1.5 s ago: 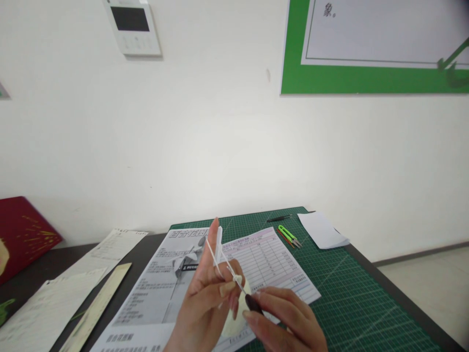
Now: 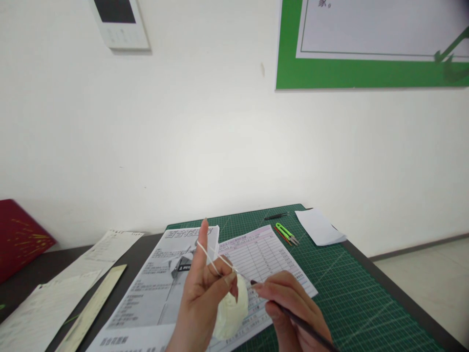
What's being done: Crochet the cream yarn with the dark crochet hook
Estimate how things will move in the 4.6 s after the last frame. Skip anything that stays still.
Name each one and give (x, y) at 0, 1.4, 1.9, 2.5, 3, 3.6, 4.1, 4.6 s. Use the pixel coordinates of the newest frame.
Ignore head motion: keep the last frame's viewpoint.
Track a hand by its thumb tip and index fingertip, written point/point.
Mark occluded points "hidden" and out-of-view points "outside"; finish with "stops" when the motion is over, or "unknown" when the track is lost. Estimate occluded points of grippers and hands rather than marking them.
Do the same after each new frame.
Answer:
dark crochet hook: (287, 313) (247, 292) (273, 311) (281, 293) (284, 290) (287, 304) (285, 307) (278, 273)
cream yarn: (232, 275) (232, 272) (227, 279) (229, 284) (228, 285) (227, 280) (224, 280) (233, 276)
left hand: (231, 266)/(202, 229) (228, 266)/(201, 232) (220, 280)/(211, 227) (223, 285)/(214, 227) (222, 287)/(220, 226) (222, 281)/(207, 226) (225, 279)/(181, 239) (231, 278)/(198, 234)
right hand: (270, 308)/(258, 292) (255, 315)/(243, 303) (262, 315)/(251, 306) (274, 302)/(264, 291) (280, 297)/(270, 288) (271, 309)/(263, 298) (271, 300)/(262, 290) (275, 269)/(269, 265)

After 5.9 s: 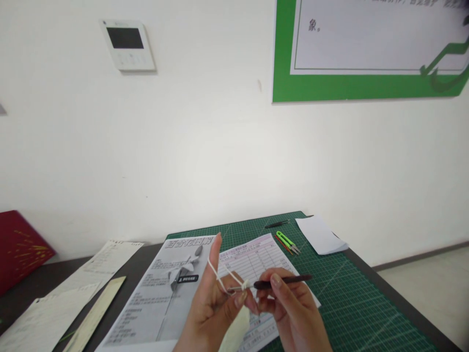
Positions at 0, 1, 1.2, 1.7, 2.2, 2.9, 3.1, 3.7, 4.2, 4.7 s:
dark crochet hook: (271, 285) (276, 290) (271, 282) (274, 296) (269, 319) (255, 320) (268, 307) (266, 292) (265, 291) (254, 291)
cream yarn: (243, 286) (247, 292) (245, 287) (242, 288) (240, 290) (234, 283) (234, 283) (240, 292) (236, 290) (237, 293)
left hand: (242, 288)/(216, 241) (246, 291)/(237, 243) (244, 282)/(232, 239) (237, 283)/(232, 239) (233, 286)/(224, 239) (227, 282)/(213, 238) (226, 280)/(208, 235) (235, 294)/(221, 240) (234, 293)/(222, 242) (230, 291)/(226, 240)
right hand: (274, 277)/(266, 281) (260, 295)/(254, 279) (250, 297)/(245, 281) (249, 294)/(248, 307) (248, 297)/(245, 306) (241, 321)/(240, 298) (265, 326)/(251, 274) (268, 284)/(265, 293) (253, 307)/(254, 278) (241, 300)/(234, 307)

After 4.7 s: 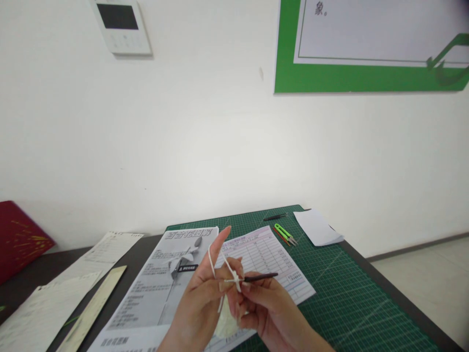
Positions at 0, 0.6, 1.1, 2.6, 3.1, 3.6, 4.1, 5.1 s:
dark crochet hook: (253, 279) (256, 279) (259, 277) (270, 285) (271, 281) (272, 281) stops
cream yarn: (236, 281) (236, 286) (235, 283) (229, 284) (227, 283) stops
left hand: (229, 278)/(225, 231) (235, 283)/(230, 233) (230, 279)/(218, 231) (223, 278)/(218, 231) stops
right hand: (240, 287)/(233, 293) (229, 306)/(233, 304) (266, 270)/(258, 269) (263, 289)/(260, 277) (270, 284)/(266, 275) stops

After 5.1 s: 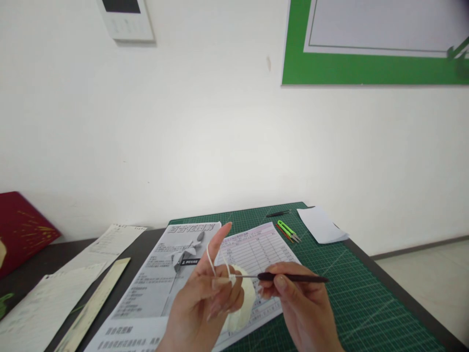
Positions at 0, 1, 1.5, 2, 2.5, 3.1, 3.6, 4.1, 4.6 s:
dark crochet hook: (280, 277) (286, 272) (286, 269) (284, 270) (286, 278) (297, 294) (278, 260) (287, 277) (284, 266)
cream yarn: (228, 279) (236, 267) (238, 272) (249, 279) (250, 277) (248, 278) (240, 269) (239, 266) (244, 269)
left hand: (225, 275)/(230, 227) (242, 266)/(224, 228) (243, 272)/(241, 240) (246, 274)/(249, 244) (247, 270)/(246, 239) (247, 269)/(239, 230) (236, 259)/(231, 229) (238, 257)/(229, 226) (237, 265)/(227, 226)
right hand: (278, 280)/(274, 269) (279, 272)/(277, 264) (282, 266)/(276, 265) (261, 275)/(257, 257) (252, 280)/(247, 269) (250, 289)/(253, 264) (242, 287)/(247, 275) (269, 275)/(265, 260) (273, 265)/(271, 261)

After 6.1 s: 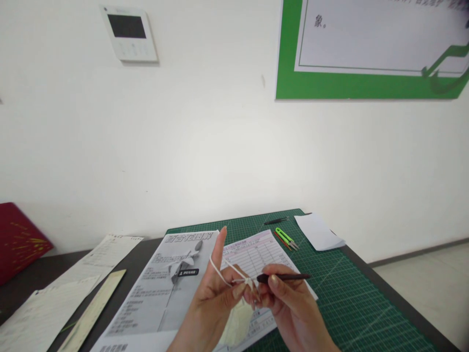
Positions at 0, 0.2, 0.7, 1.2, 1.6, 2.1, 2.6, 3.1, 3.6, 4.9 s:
dark crochet hook: (273, 278) (273, 280) (281, 289) (276, 292) (279, 300) (265, 276) (263, 272) (268, 276) (267, 279) (257, 288)
cream yarn: (248, 282) (248, 281) (254, 283) (249, 292) (248, 289) (241, 281) (241, 279) (249, 282) (250, 285) (247, 281)
left hand: (241, 282)/(222, 232) (243, 281)/(223, 232) (250, 287)/(236, 237) (252, 291)/(250, 248) (247, 282)/(244, 244) (241, 273)/(236, 240) (242, 268)/(231, 237) (248, 279)/(240, 241) (247, 284)/(229, 233) (242, 274)/(206, 237)
right hand: (270, 278)/(267, 270) (271, 282)/(266, 274) (262, 283)/(255, 278) (248, 307)/(254, 290) (248, 313)/(251, 286) (246, 298)/(245, 288) (243, 297)/(246, 275) (268, 272)/(262, 270) (268, 273)/(264, 274) (266, 311)/(257, 298)

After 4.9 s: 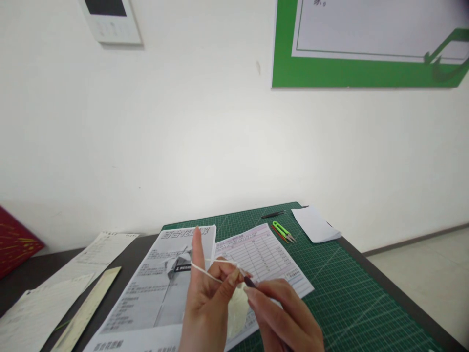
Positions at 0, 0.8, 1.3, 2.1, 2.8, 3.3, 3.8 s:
dark crochet hook: (251, 284) (274, 289) (276, 289) (271, 282) (276, 281) (279, 284) (279, 284)
cream yarn: (241, 277) (239, 283) (241, 283) (234, 286) (232, 289) (231, 292) (229, 295)
left hand: (236, 270)/(199, 233) (230, 288)/(216, 228) (237, 281)/(231, 234) (226, 285)/(211, 229) (223, 288)/(207, 230) (225, 294)/(213, 230) (220, 295)/(220, 233)
right hand: (260, 306)/(250, 295) (269, 299)/(268, 286) (267, 297)/(262, 286) (269, 286)/(266, 275) (274, 286)/(271, 275) (279, 293)/(278, 282) (280, 288)/(278, 280)

